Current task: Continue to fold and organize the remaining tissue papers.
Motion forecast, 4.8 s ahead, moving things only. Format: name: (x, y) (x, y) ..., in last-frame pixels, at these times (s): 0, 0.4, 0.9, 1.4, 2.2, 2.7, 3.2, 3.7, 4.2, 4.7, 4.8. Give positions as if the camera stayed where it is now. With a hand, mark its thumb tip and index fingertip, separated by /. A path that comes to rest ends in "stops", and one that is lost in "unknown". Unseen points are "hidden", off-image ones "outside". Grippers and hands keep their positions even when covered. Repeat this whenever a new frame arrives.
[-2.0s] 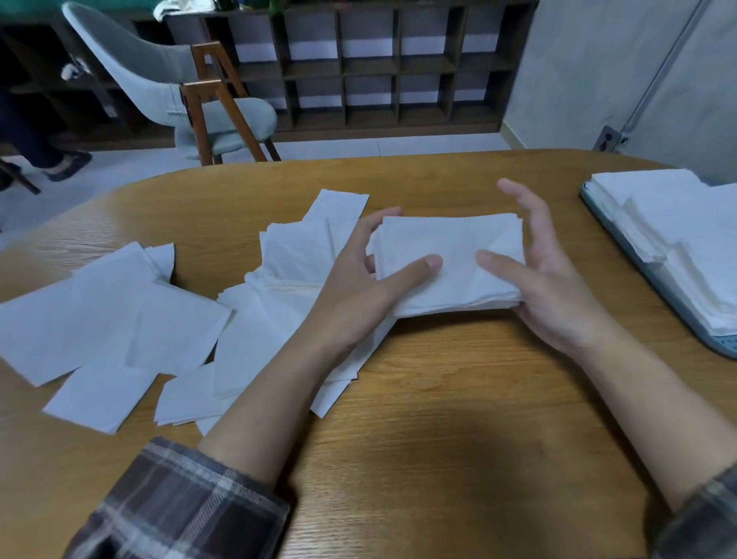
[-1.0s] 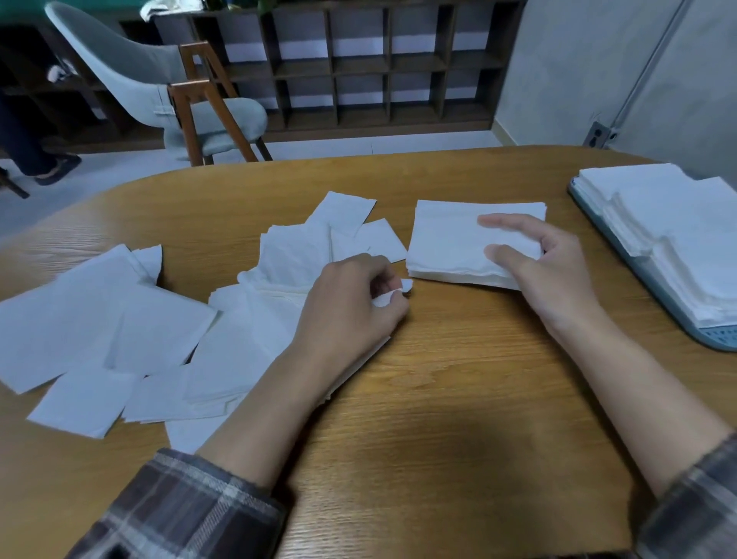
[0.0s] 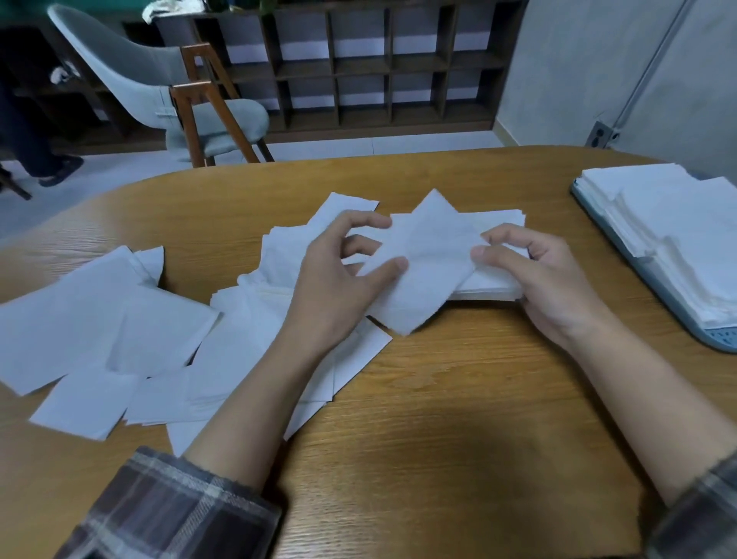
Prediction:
thick stack of white tissues: (489, 248) (467, 261) (438, 278) (436, 273) (481, 238) (492, 225) (464, 233) (479, 271) (445, 262) (442, 262) (438, 263)
white tissue: (421, 263) (427, 294) (435, 275) (436, 271) hidden hidden hidden hidden hidden hidden hidden
white tissue: hidden hidden hidden hidden (392, 275) (404, 274) (444, 272) (444, 242) (444, 258) hidden hidden
left hand: (406, 260)/(391, 229) (420, 278)/(411, 251) (412, 248)/(381, 210) (416, 266)/(394, 221) (389, 285)/(389, 297) (399, 275)/(396, 281) (416, 245)/(415, 246) (397, 247)/(387, 222) (403, 256)/(388, 227) (411, 253)/(368, 199) (401, 258)/(374, 201)
right hand: (469, 252)/(476, 252) (452, 281)/(434, 242) (461, 262)/(465, 192) (455, 281)/(443, 257) (500, 243)/(487, 224) (507, 236)/(494, 215) (443, 281)/(448, 260) (489, 237)/(475, 223) (476, 248)/(462, 222) (469, 252)/(490, 175) (464, 261)/(473, 186)

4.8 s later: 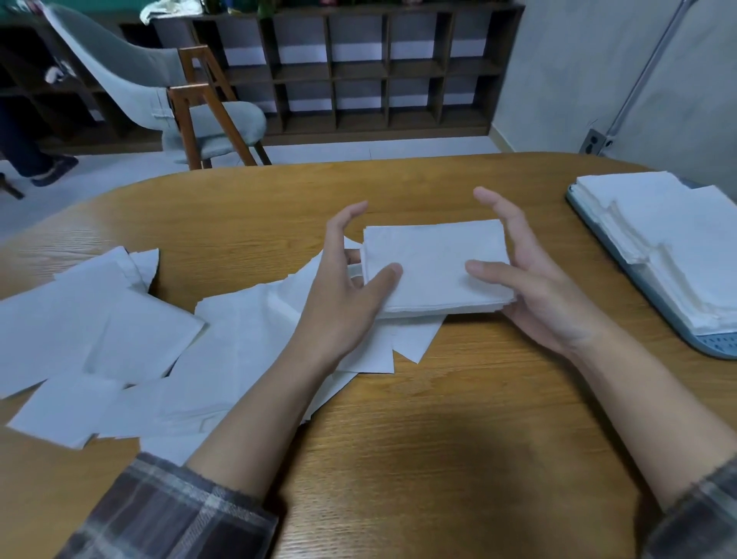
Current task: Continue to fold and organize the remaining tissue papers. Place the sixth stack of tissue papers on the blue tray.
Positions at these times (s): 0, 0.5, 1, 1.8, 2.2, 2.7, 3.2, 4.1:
thick stack of white tissues: (436, 269) (436, 275) (474, 271) (688, 142) (646, 167) (650, 171) stops
left hand: (399, 263)/(373, 206) (406, 275)/(418, 258) (452, 275)/(450, 239) (641, 151)/(640, 116) (606, 173)/(602, 151) (650, 145)/(628, 134) (654, 214)/(625, 180) (397, 309)/(385, 263)
right hand: (462, 267)/(471, 193) (452, 293)/(444, 248) (499, 286)/(500, 231) (727, 149)/(726, 106) (677, 172)/(675, 145) (674, 175)/(667, 148) (657, 200)/(646, 172) (463, 273)/(444, 232)

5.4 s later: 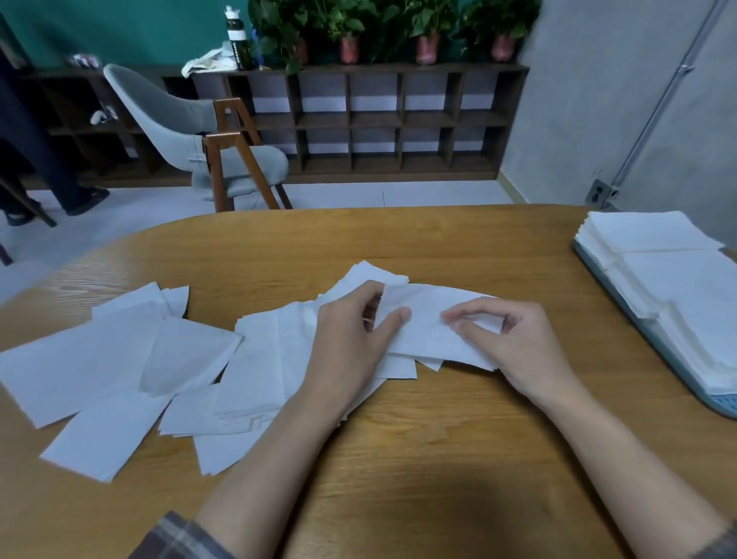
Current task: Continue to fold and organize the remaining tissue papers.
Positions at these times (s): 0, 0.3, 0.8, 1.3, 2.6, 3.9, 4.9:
thin stack of white tissues: (438, 324) (470, 305) (487, 295) (469, 298) (456, 306) (458, 306) (433, 349)
white tissue: hidden (387, 336) (404, 329) (438, 367) (432, 357) hidden hidden
white tissue: hidden hidden hidden hidden hidden (440, 369) (428, 346)
left hand: (402, 308)/(397, 303) (368, 318)/(371, 313) (384, 322)/(395, 312) (427, 394)/(437, 399) (423, 327)/(421, 329) (433, 388)/(430, 393) (421, 316)/(415, 307)
right hand: (455, 323)/(447, 318) (485, 304)/(475, 298) (506, 295)/(492, 280) (478, 302)/(462, 290) (442, 328)/(444, 323) (482, 307)/(464, 291) (442, 329)/(441, 285)

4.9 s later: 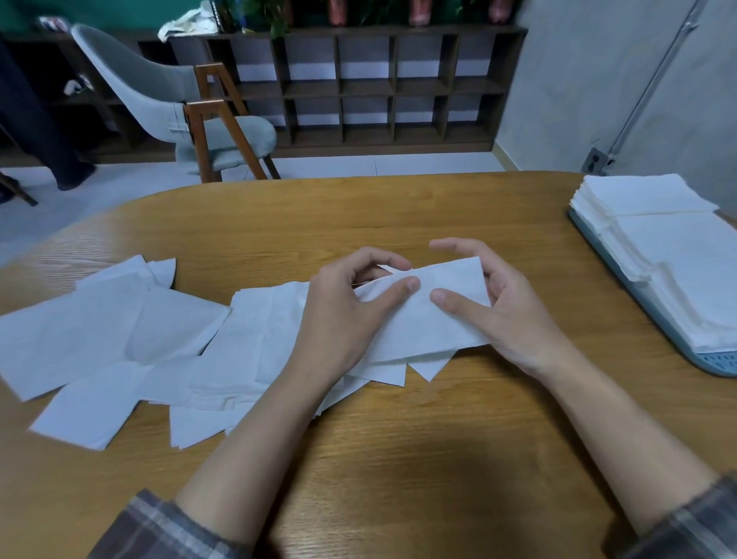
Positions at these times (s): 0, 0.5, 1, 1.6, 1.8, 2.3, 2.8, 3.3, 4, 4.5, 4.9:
thin stack of white tissues: (426, 313) (428, 296) (454, 271) (467, 254) (494, 261) (437, 301) (445, 290) (475, 270) (485, 245) (432, 306) (428, 309)
white tissue: (421, 310) (426, 294) hidden hidden hidden hidden hidden hidden hidden hidden hidden
white tissue: (431, 363) (431, 363) (444, 331) (447, 289) (442, 272) (435, 298) (444, 288) hidden hidden hidden hidden
white tissue: hidden hidden hidden hidden hidden hidden hidden (399, 321) (418, 299) (421, 310) (426, 309)
left hand: (414, 281)/(408, 272) (409, 283)/(391, 254) (436, 347)/(432, 346) (434, 325)/(427, 316) (410, 280)/(410, 287) (404, 276)/(406, 266) (403, 273)/(398, 249) (406, 325)/(399, 305) (392, 289)/(397, 297) (405, 278)/(403, 268) (409, 271)/(400, 255)
right hand: (435, 293)/(434, 248) (444, 291)/(435, 281) (471, 272)/(455, 257) (467, 271)/(467, 271) (478, 259)/(474, 253) (455, 282)/(447, 266) (460, 273)/(483, 214) (494, 267)/(474, 256) (500, 248)/(481, 234) (437, 294)/(429, 270) (435, 292)/(436, 246)

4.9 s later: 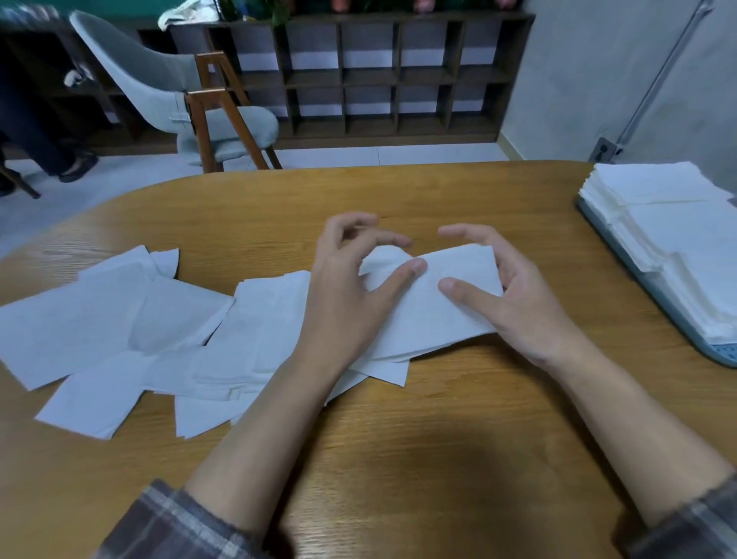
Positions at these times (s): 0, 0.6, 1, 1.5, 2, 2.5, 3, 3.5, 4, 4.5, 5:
thin stack of white tissues: (435, 300) (479, 254) (489, 239) (472, 246) (454, 240) (428, 288) (442, 276) (467, 258) (459, 252) (452, 256) (432, 293)
white tissue: hidden (396, 281) (417, 285) (432, 308) (424, 291) (426, 283) (442, 273) hidden hidden hidden hidden
white tissue: hidden hidden hidden hidden hidden hidden hidden (436, 319) (431, 303) (437, 294) (430, 290)
left hand: (416, 261)/(407, 245) (393, 302)/(389, 275) (398, 294)/(399, 298) (393, 321)/(416, 310) (401, 259)/(414, 259) (416, 271)/(409, 239) (413, 265)/(389, 224) (434, 344)/(422, 323) (413, 312)/(415, 322) (421, 285)/(418, 256) (420, 274)/(403, 237)
right hand: (442, 282)/(443, 235) (495, 258)/(483, 242) (507, 251)/(488, 226) (484, 259)/(470, 236) (461, 265)/(449, 254) (445, 286)/(446, 226) (460, 267)/(483, 195) (484, 262)/(470, 246) (478, 261)/(462, 242) (455, 276)/(446, 265) (445, 286)/(455, 215)

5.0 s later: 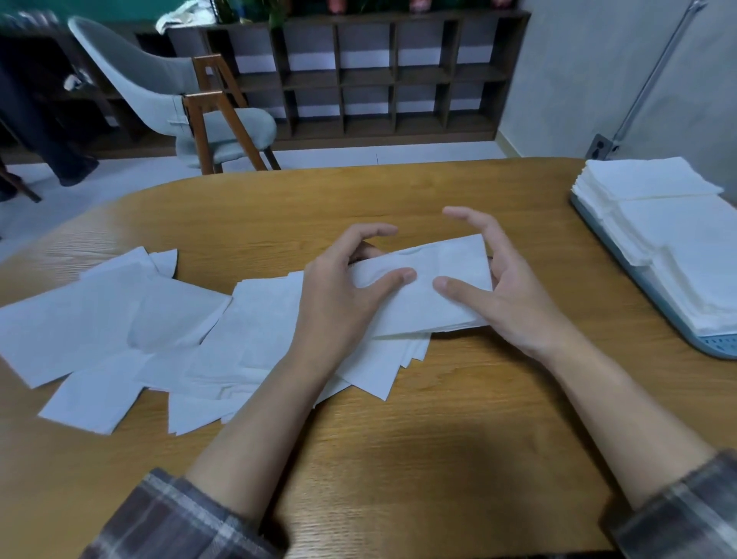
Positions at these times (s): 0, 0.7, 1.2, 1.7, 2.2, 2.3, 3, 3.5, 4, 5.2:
thin stack of white tissues: (424, 288) (466, 246) (458, 239) (426, 282) (422, 285) (430, 280) (450, 264) (447, 264) (421, 285) (445, 261)
white tissue: hidden (397, 287) (425, 293) (421, 281) (420, 283) (429, 278) hidden hidden hidden hidden
white tissue: hidden hidden hidden hidden hidden hidden (372, 365) (410, 321) (420, 282) hidden
left hand: (412, 270)/(394, 235) (407, 315)/(396, 290) (402, 300)/(402, 302) (405, 264)/(392, 238) (414, 270)/(398, 240) (414, 262)/(389, 222) (397, 353)/(399, 327) (416, 283)/(403, 287) (390, 273)/(384, 244) (400, 301)/(399, 242)
right hand: (436, 281)/(445, 212) (483, 254)/(471, 232) (468, 244)/(458, 227) (448, 275)/(438, 251) (438, 278)/(442, 221) (444, 273)/(453, 208) (466, 266)/(451, 253) (422, 293)/(416, 289) (442, 275)/(440, 252) (462, 264)/(450, 247)

